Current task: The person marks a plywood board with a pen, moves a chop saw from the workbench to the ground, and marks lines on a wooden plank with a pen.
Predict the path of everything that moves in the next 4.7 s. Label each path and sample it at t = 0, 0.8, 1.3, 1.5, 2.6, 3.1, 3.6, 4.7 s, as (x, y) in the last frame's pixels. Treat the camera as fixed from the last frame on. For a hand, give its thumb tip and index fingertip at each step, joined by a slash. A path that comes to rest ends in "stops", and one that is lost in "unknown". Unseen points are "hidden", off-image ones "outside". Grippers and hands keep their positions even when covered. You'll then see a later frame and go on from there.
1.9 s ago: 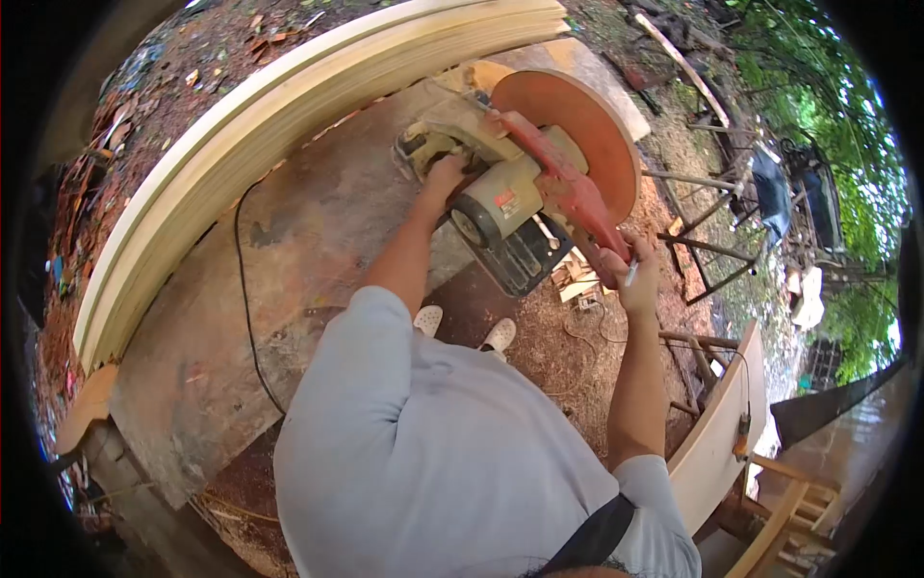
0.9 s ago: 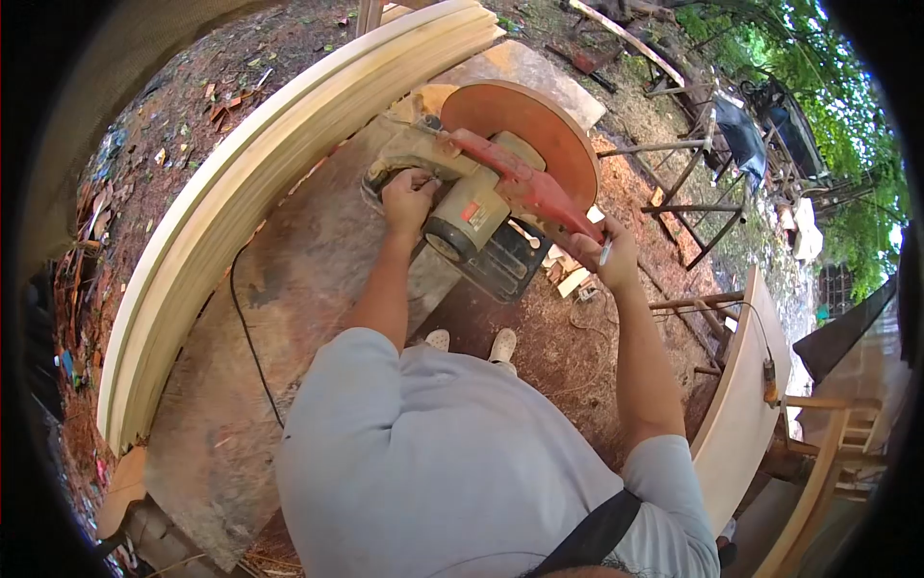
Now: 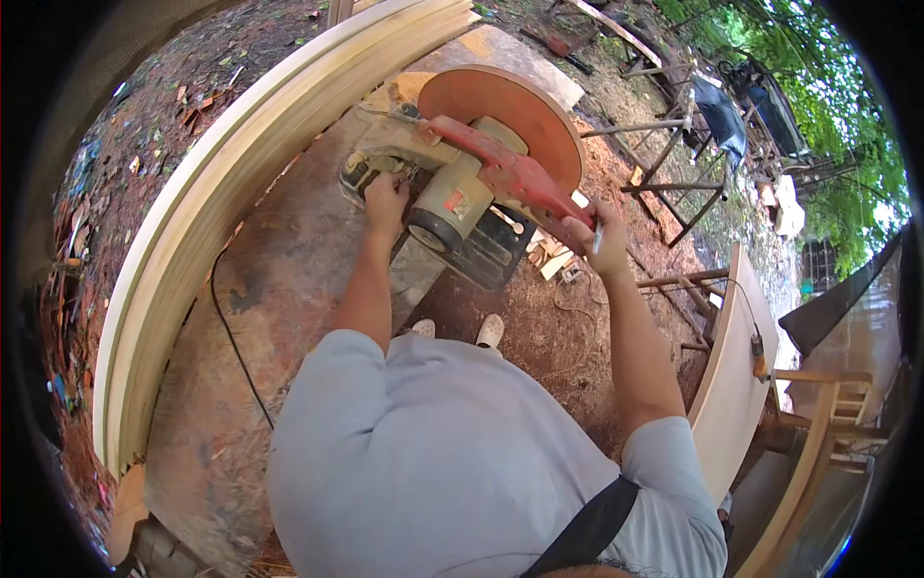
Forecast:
chop saw with red handle and orange disc: (479, 176) (475, 164) (474, 167) (468, 168) (468, 203) (472, 224) (443, 214) (440, 209)
white pen: (598, 238) (590, 190) (560, 212) (516, 252) (547, 245) (554, 290) (566, 287) (566, 290)
left hand: (409, 185)/(400, 179) (422, 238)/(419, 205) (407, 236)/(398, 212) (409, 245)/(400, 221) (373, 231)/(362, 217) (369, 221)/(366, 207) (344, 223)/(340, 217) (370, 213)/(367, 204)
right hand: (565, 221)/(581, 221) (563, 181)/(589, 184) (550, 208)/(578, 195) (537, 230)/(557, 219) (536, 244)/(557, 238) (542, 271)/(554, 266) (538, 259)/(549, 262) (542, 258)/(546, 262)

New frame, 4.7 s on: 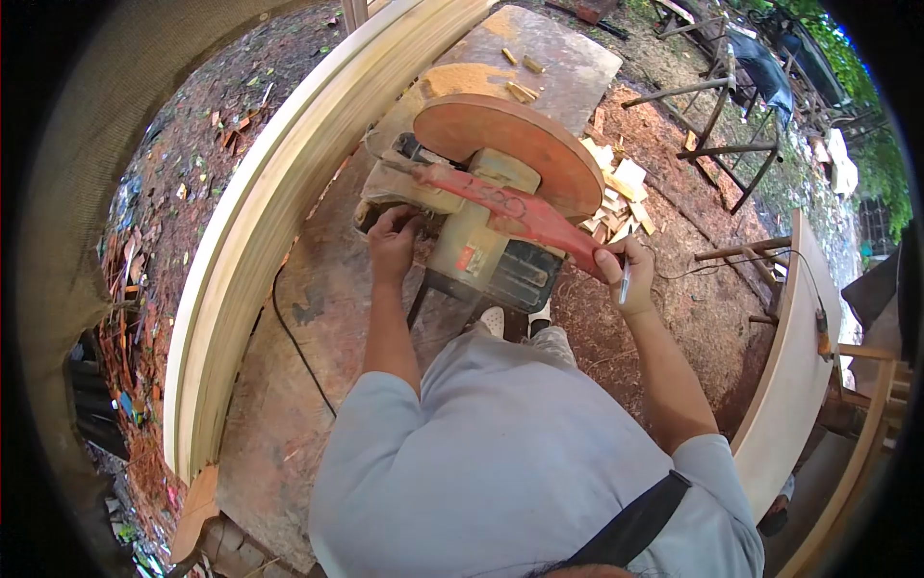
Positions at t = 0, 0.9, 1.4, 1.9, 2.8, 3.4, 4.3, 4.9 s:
white pen: (624, 283) (624, 284) (624, 281) (625, 279) (624, 280) (624, 279) (627, 268) (640, 243)
right hand: (597, 253)/(602, 254) (597, 252)/(609, 256) (598, 250)/(605, 255) (599, 250)/(606, 258) (598, 251)/(607, 258) (599, 251)/(607, 257) (597, 241)/(607, 253) (604, 216)/(613, 225)

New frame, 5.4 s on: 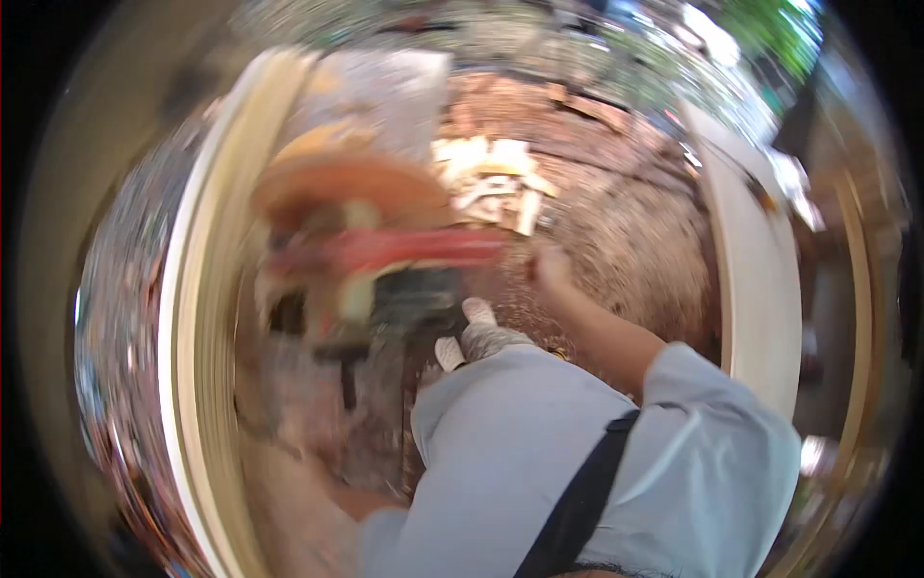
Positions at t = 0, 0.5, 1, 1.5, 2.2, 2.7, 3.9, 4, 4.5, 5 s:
white pen: hidden hidden hidden hidden hidden hidden (463, 103) (417, 100) (492, 172) hidden
black power cord: (260, 431) (285, 341) (400, 120) (566, 254) (627, 322) (608, 260) (402, 494) (334, 468) (275, 269) (314, 219)

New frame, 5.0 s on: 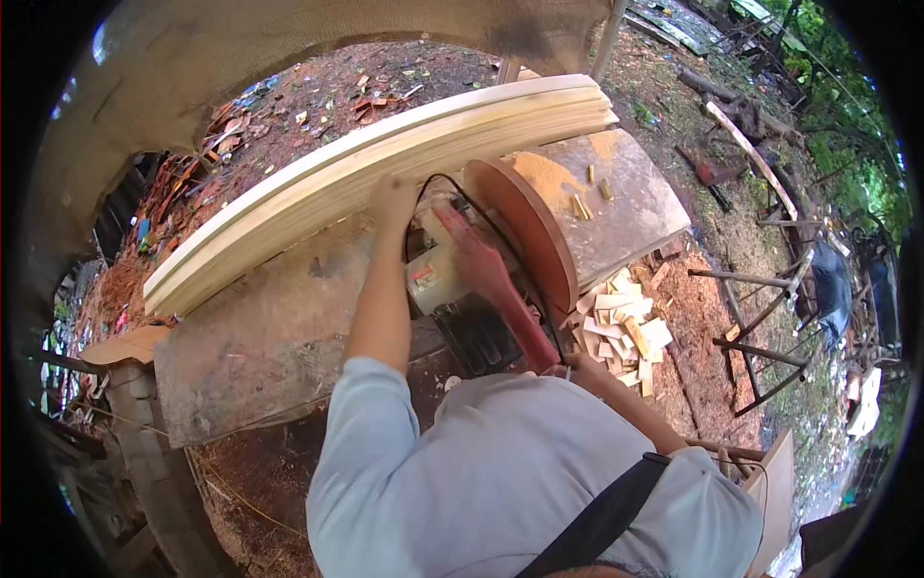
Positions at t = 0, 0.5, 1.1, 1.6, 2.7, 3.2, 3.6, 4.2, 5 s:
chop saw with red handle and orange disc: (488, 272) (488, 272) (488, 272) (488, 272) (478, 266) (473, 265) (475, 262) (483, 260) (468, 264)
white pen: hidden hidden hidden (652, 318) (526, 327) (527, 326) (526, 326) (531, 324) (546, 352)
black power cord: (491, 224) (443, 187) (475, 365) (362, 310) (443, 186) (419, 200) (421, 199) (447, 176) (467, 196)
left hand: (411, 184)/(404, 189) (476, 405)/(477, 409) (438, 439)/(444, 451) (320, 320)/(317, 320) (415, 252)/(413, 248) (400, 248)/(410, 246) (402, 244)/(398, 249) (435, 127)/(421, 133) (589, 262)/(580, 250)
right hand: (554, 373)/(560, 372) (514, 389)/(515, 386) (506, 402)/(500, 393) (617, 322)/(618, 321) (509, 329)/(511, 281) (511, 328)/(514, 280) (511, 328)/(514, 279) (514, 327)/(520, 290) (531, 348)/(522, 315)

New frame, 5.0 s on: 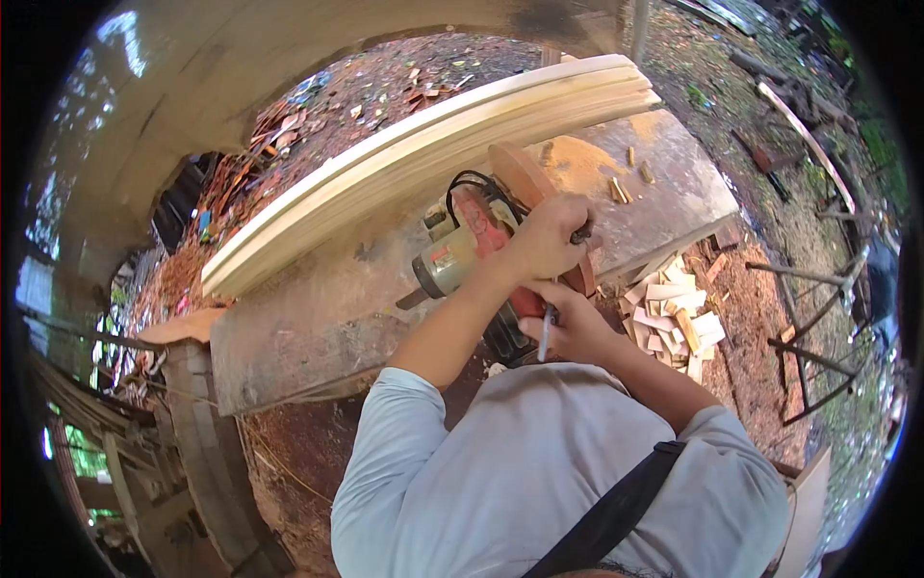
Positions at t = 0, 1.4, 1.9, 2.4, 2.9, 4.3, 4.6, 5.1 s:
white pen: (546, 332) (621, 258) (572, 235) (562, 231) hidden hidden hidden (623, 177)
black power cord: (479, 179) (491, 198) stops
left hand: (595, 242)/(584, 229) (520, 362)/(513, 363) (552, 274)/(512, 284) (542, 285)/(525, 313) (540, 282)/(519, 312) (542, 281)/(527, 312) (539, 285)/(526, 314) (537, 288)/(523, 313)
right hand: (530, 327)/(524, 294) (609, 246)/(601, 236) (555, 216)/(542, 217) (559, 230)/(550, 217) (627, 213)/(617, 203) (646, 182)/(638, 174) (680, 219)/(676, 215) (612, 171)/(604, 166)

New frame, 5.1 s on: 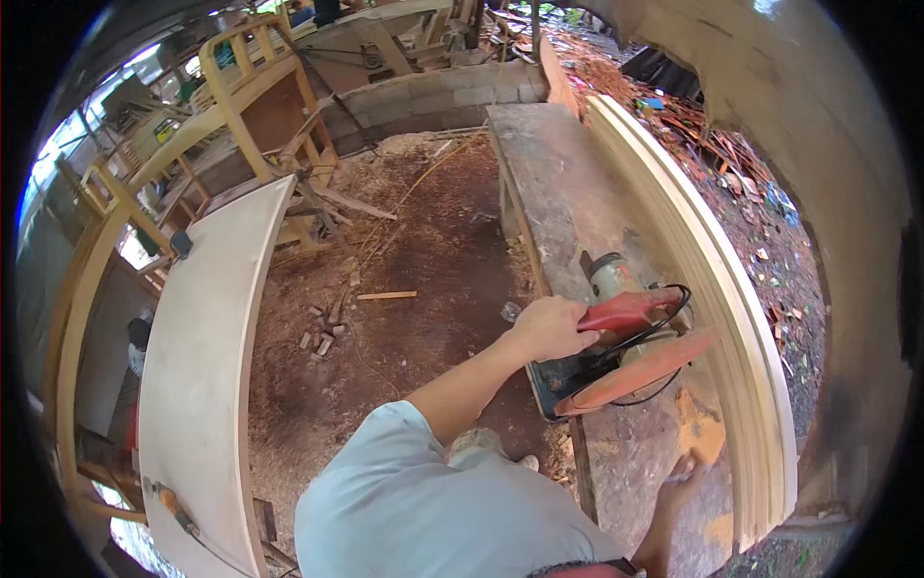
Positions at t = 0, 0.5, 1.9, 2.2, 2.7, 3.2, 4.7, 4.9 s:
white pen: (679, 474) (692, 346) (695, 349) (696, 349) (695, 351) (695, 352) (694, 358) (689, 359)
right hand: (687, 460)/(692, 455) (687, 317)/(691, 310) (693, 320)/(692, 325) stops

